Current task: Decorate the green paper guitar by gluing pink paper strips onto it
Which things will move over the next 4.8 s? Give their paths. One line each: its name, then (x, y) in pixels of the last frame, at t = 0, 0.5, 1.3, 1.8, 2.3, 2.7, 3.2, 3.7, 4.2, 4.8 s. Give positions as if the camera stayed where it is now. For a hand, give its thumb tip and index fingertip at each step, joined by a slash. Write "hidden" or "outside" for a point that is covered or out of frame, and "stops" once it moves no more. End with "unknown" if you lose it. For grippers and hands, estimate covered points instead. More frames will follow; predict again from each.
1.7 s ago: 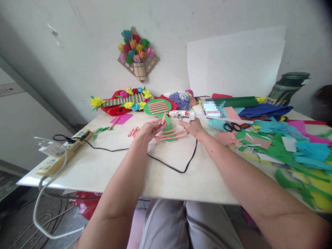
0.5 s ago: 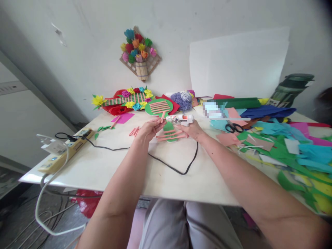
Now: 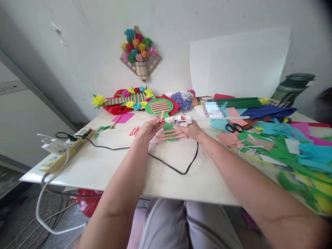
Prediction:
white hot glue gun: (182, 120) (181, 120) (184, 118) (195, 113) (195, 111) (187, 110) (184, 113) (182, 114) stops
pink paper strip: (162, 116) (161, 116) (162, 116) (165, 119) (168, 125) stops
left hand: (159, 121)/(161, 118) (159, 121)/(161, 117) (160, 121)/(161, 118) (164, 124)/(163, 121) (165, 128)/(168, 124) (166, 128)/(169, 124) (165, 127)/(168, 126) (165, 128)/(168, 124) (161, 125)/(158, 129) (163, 128)/(160, 131)
right hand: (175, 127)/(175, 125) (175, 128)/(175, 126) (176, 125)/(179, 125) (185, 117)/(188, 120) (186, 118)/(188, 118) (180, 118)/(181, 117) (178, 120)/(179, 119) (178, 121)/(178, 119) (178, 121)/(178, 119) (176, 123)/(177, 120)

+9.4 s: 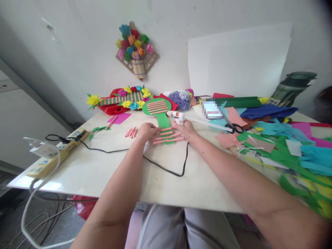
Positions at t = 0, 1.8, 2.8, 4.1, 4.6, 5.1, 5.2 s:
white hot glue gun: (177, 116) (188, 112) (177, 111) (182, 110) (176, 115) stops
pink paper strip: hidden (137, 119) (162, 127) (158, 119) (155, 120) stops
left hand: (160, 128)/(156, 132) (140, 115)/(138, 119) (164, 126)/(160, 121) (159, 121)/(158, 123) (156, 122)/(156, 122) stops
right hand: (172, 125)/(174, 122) (181, 118)/(182, 119) (167, 120)/(171, 118) (172, 117)/(174, 118) (169, 123)/(172, 124) stops

